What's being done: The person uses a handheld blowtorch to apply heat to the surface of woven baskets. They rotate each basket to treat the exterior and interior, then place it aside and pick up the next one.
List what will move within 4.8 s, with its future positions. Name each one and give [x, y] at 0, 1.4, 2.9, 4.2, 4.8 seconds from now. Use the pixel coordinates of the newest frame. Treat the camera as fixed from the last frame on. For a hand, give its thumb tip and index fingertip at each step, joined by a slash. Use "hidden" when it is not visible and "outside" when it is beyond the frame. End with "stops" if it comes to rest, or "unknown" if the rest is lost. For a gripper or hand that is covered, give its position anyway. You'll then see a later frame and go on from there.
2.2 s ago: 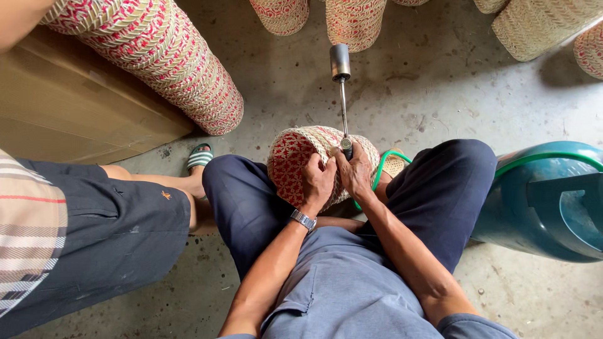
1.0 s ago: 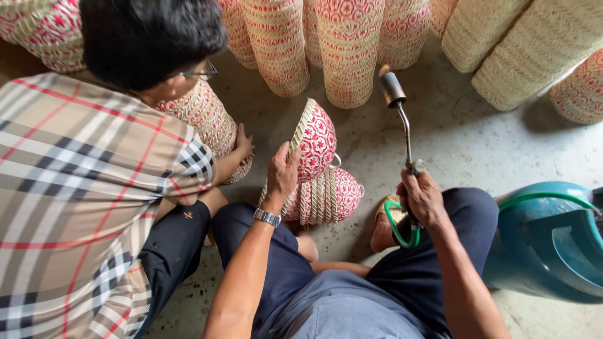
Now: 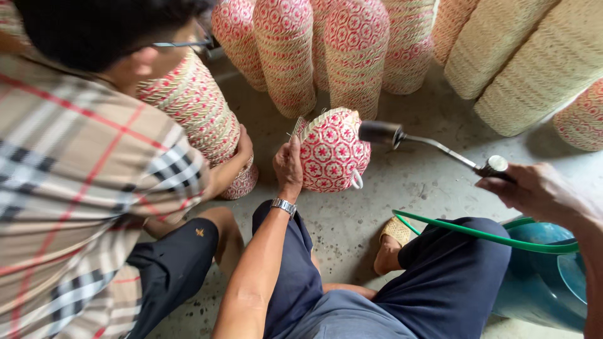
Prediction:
handheld gas blowtorch: [438, 148] [412, 144] [369, 130] [361, 154] [370, 146]
red patterned woven basket: [333, 151] [298, 113] [276, 149] [267, 121] [259, 121]
left hand: [295, 139]/[299, 156] [256, 130]/[271, 115] [236, 134]/[241, 149] [236, 143]/[245, 131] [214, 142]/[222, 131]
right hand: [481, 180]/[499, 188] [446, 175]/[462, 181] [397, 155]/[421, 167] [394, 177]/[411, 185] [401, 168]/[426, 185]

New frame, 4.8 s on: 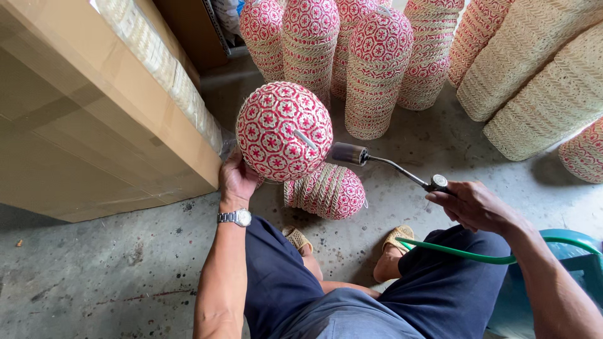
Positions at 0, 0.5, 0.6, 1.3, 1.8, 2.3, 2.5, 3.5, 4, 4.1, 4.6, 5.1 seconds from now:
handheld gas blowtorch: [398, 168] [396, 154] [393, 148] [389, 142] [394, 161] [389, 152] [383, 158] [384, 118] [375, 115] [368, 120] [344, 177] [337, 176]
red patterned woven basket: [285, 131] [293, 152] [293, 153] [303, 153] [291, 141] [296, 148] [269, 133] [323, 159] [355, 198] [355, 204] [321, 159] [299, 149]
left hand: [238, 148]/[246, 138] [248, 149]/[258, 144] [252, 149]/[263, 146] [265, 158]/[272, 155] [254, 147]/[262, 139] [275, 161]/[281, 157] [287, 169]/[287, 163] [349, 208]/[349, 191] [313, 189]/[309, 176] [312, 198]/[313, 194] [297, 190]/[295, 184] [289, 189]/[277, 177]
right hand: [429, 194]/[453, 213] [429, 183]/[452, 203] [427, 179]/[451, 197] [422, 174]/[441, 193] [427, 193]/[452, 214] [419, 183]/[444, 200] [410, 186]/[427, 196] [370, 169]/[382, 172] [389, 167]/[402, 165] [385, 169]/[400, 166] [370, 209]/[385, 211] [358, 207]/[373, 207]

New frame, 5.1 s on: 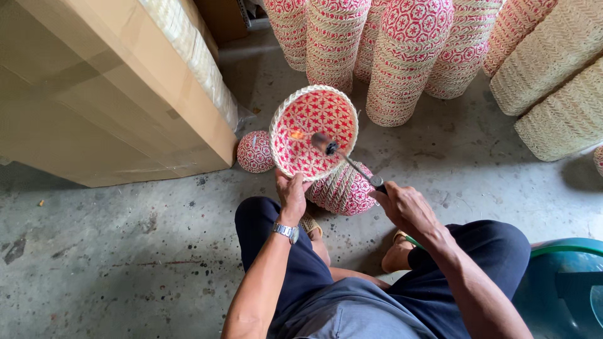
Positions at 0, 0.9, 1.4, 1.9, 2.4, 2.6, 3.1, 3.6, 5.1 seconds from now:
handheld gas blowtorch: [352, 164] [379, 151] [381, 144] [340, 168] [351, 161] [388, 176] [381, 145] [346, 163] [383, 133]
red patterned woven basket: [314, 133] [285, 134] [286, 134] [321, 140] [318, 137] [299, 131] [305, 145] [331, 145] [341, 191]
left hand: [301, 174]/[289, 160] [283, 175]/[270, 166] [279, 176]/[267, 162] [304, 176]/[299, 165] [299, 169]/[294, 163] [278, 161]/[275, 158] [273, 160]/[271, 163] [300, 166]/[299, 161] [298, 178]/[295, 172]
right hand: [371, 197]/[387, 198] [400, 190]/[417, 195] [406, 180]/[419, 197] [366, 192]/[379, 194] [375, 195]/[390, 199] [408, 206]/[419, 225] [404, 179]/[413, 202] [374, 187]/[384, 197] [383, 174]/[393, 181]

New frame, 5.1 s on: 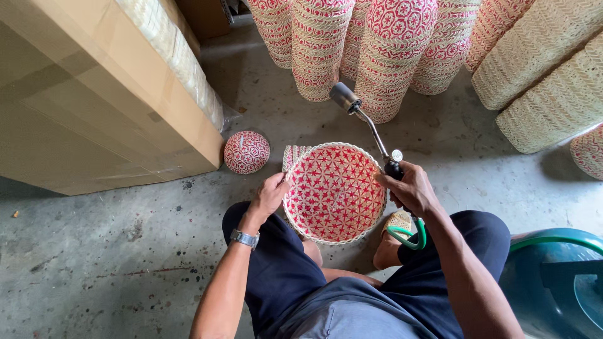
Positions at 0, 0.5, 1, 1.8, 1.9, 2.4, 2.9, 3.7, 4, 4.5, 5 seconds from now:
handheld gas blowtorch: [375, 134] [376, 135] [365, 171] [375, 124] [373, 127] [359, 125] [357, 115] [368, 149] [363, 161] [357, 163] [359, 168]
red patterned woven basket: [334, 193] [325, 174] [263, 142] [231, 135] [238, 139] stops
red patterned woven basket: hidden hidden hidden hidden hidden [290, 167] [313, 159] [275, 146] [251, 142] [247, 133] [245, 131]
short stack of nested woven baskets: [295, 156] [295, 156] [295, 156] [295, 156] [295, 156] [305, 140] [333, 121] [365, 159] stops
left hand: [290, 181]/[286, 174] [316, 193]/[314, 193] [228, 160]/[234, 146] [213, 157]/[218, 154] [219, 158]/[221, 164] [295, 165]/[292, 170] [334, 158]/[328, 164] [237, 149]/[246, 145] [198, 148]/[207, 147] [195, 152]/[208, 137] [191, 146]/[205, 134]
right hand: [377, 175]/[387, 181] [395, 170]/[399, 184] [392, 196]/[405, 212] [390, 158]/[387, 159] [387, 159]/[386, 160] [371, 152]/[369, 156] [345, 148]/[365, 152] [389, 181]/[396, 195] [397, 195]/[405, 206] [391, 201]/[398, 209] [393, 198]/[401, 210]

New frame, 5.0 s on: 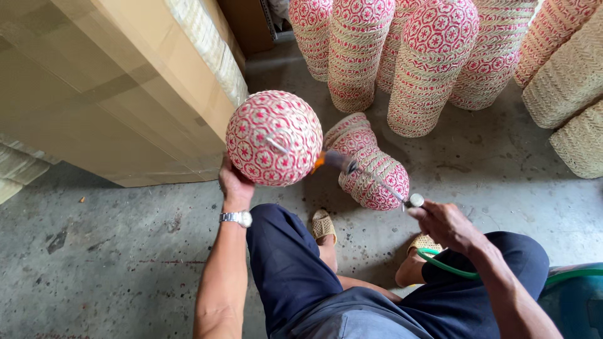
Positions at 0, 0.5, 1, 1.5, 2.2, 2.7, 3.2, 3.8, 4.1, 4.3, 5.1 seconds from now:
handheld gas blowtorch: [379, 180] [371, 167] [369, 157] [357, 173] [358, 189] [378, 174] [397, 143] [395, 139] [385, 117] [346, 115] [401, 112]
red patterned woven basket: [274, 138] [289, 159] [294, 159] [297, 150] [283, 141] [276, 134] [295, 146] [287, 124] [298, 133] [309, 137] [352, 168]
left hand: [226, 149]/[239, 139] [257, 147]/[262, 156] [276, 160]/[277, 156] [273, 161]/[279, 156] [251, 162]/[256, 151] [234, 160]/[240, 150] [257, 151]/[261, 143] [298, 177]/[302, 167] [303, 187]/[310, 177] [309, 191]/[316, 183] [370, 213]/[360, 183]
right hand: [411, 212]/[419, 224] [410, 195]/[426, 213] [401, 189]/[419, 200] [391, 207]/[407, 209] [395, 224]/[410, 226] [412, 212]/[422, 226] [429, 180]/[448, 199] [426, 175]/[442, 185] [413, 156]/[429, 164] [382, 152]/[395, 150] [396, 170]/[406, 171]

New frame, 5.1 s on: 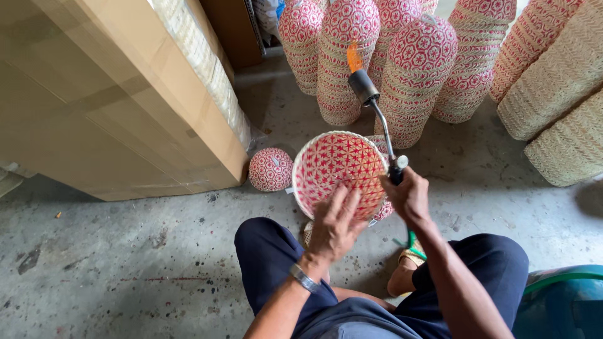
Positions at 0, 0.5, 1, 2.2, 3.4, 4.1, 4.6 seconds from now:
handheld gas blowtorch: [383, 122] [371, 138] [348, 186] [358, 185] [377, 169] [376, 160] [384, 172]
red patterned woven basket: [339, 176] [359, 214] [333, 181] [279, 150] [288, 158] [307, 173] [323, 176]
left hand: [358, 219]/[348, 191] [312, 210]/[313, 194] [302, 204]/[304, 200] [283, 191]/[268, 182] [275, 194]/[269, 188] [281, 197]/[281, 193] [296, 194]/[297, 191]
right hand: [381, 177]/[390, 178] [390, 186]/[403, 184] [382, 210]/[394, 212] [377, 221]/[390, 222] [405, 192]/[421, 208] [404, 185]/[418, 207] [401, 197]/[415, 210]

